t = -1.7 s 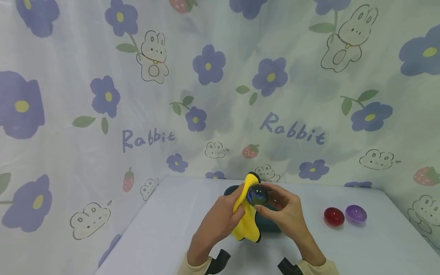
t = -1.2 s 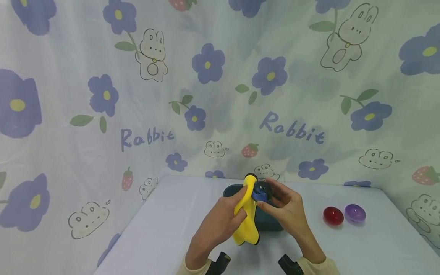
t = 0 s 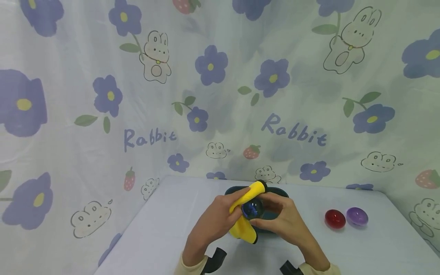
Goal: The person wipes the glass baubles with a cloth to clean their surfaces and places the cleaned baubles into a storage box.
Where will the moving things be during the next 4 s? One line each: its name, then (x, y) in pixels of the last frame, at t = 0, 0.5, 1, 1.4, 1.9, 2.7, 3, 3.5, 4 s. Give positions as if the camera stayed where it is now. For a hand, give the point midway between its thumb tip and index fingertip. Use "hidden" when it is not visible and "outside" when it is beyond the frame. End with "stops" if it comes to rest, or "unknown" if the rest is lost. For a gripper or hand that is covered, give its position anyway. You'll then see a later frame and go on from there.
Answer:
yellow cleaning cloth: (242, 214) (245, 216) (247, 217) (246, 212) (247, 204) (245, 215) (247, 214) (248, 212) (247, 207)
blue glass bauble: (253, 209) (257, 200) (262, 194) (262, 197) (257, 205) (256, 203) (259, 198) (263, 194) (259, 201)
right hand: (245, 210) (251, 201) (256, 197) (254, 196) (248, 207) (249, 205) (253, 199) (258, 194) (251, 202)

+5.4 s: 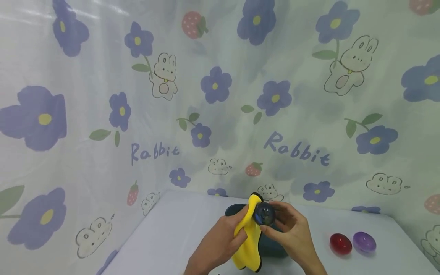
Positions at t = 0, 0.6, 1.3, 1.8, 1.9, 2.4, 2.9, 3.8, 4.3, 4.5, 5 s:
yellow cleaning cloth: (249, 235) (248, 229) (247, 225) (244, 225) (244, 228) (247, 229) (248, 228) (251, 221) (247, 221) (242, 225) (241, 225)
blue glass bauble: (264, 215) (264, 218) (255, 229) (257, 226) (257, 226) (259, 222) (261, 220) (256, 231) (251, 235) (253, 230) (253, 225)
right hand: (258, 215) (255, 217) (247, 229) (251, 225) (251, 225) (252, 221) (253, 218) (246, 229) (243, 232) (244, 228) (247, 224)

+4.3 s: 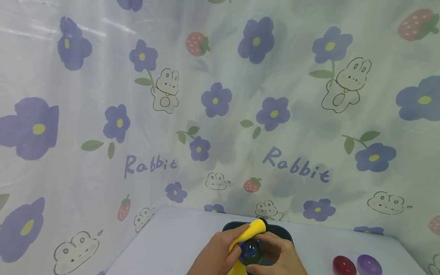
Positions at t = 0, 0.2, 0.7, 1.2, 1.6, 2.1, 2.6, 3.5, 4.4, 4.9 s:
yellow cleaning cloth: (246, 237) (241, 242) (239, 242) (243, 239) (250, 232) (251, 232) (237, 255) (242, 263) outside outside
blue glass bauble: (250, 252) (252, 247) (252, 243) (256, 237) (255, 240) (251, 240) (246, 240) (259, 234) (259, 225) (251, 222)
left hand: (239, 239) (243, 237) (237, 239) (238, 242) (242, 243) (241, 238) (236, 233) (236, 236) (201, 264) outside
right hand: (241, 249) (243, 245) (246, 241) (248, 235) (246, 240) (242, 244) (241, 245) (252, 240) (252, 231) (245, 226)

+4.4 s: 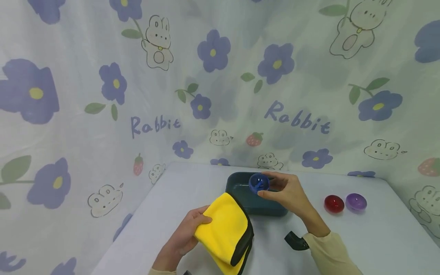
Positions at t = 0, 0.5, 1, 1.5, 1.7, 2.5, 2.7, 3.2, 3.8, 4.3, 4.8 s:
yellow cleaning cloth: (227, 231) (220, 243) stops
blue glass bauble: (259, 183) (251, 180) (243, 181) (241, 188) (240, 189) (241, 192) (241, 191) (245, 192) stops
left hand: (209, 214) (200, 227) (200, 229) (200, 230) stops
right hand: (253, 186) (247, 182) (240, 183) (236, 189) (235, 191) (235, 196) (235, 194) (262, 179) (348, 182) (375, 197) unknown

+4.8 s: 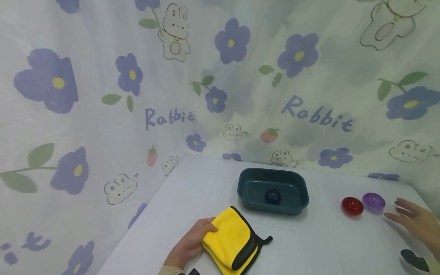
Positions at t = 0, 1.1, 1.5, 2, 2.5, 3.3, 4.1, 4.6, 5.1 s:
yellow cleaning cloth: (232, 241) (230, 238) (235, 210) (255, 182) (262, 181) (261, 189) (259, 191) (262, 186) (266, 178)
purple glass bauble: (373, 202) (379, 194) (349, 178) (301, 173) (280, 175) (271, 180) (272, 175) (275, 173) (273, 181)
left hand: (214, 227) (214, 222) (220, 195) (238, 169) (253, 171) (255, 175) (251, 177) (254, 175) (259, 178)

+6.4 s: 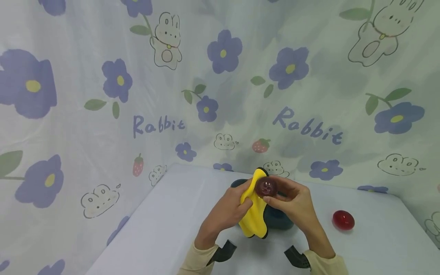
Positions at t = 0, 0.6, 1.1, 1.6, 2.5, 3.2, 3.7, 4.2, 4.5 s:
yellow cleaning cloth: (253, 207) (252, 201) (255, 193) (249, 203) (251, 207) (251, 203) (249, 199) (251, 203) (252, 206)
purple glass bauble: (266, 188) (266, 188) (264, 194) (259, 200) (262, 190) (266, 187) (261, 195) stops
right hand: (261, 189) (261, 189) (255, 196) (251, 202) (257, 191) (260, 189) (251, 197) (253, 198) (255, 194)

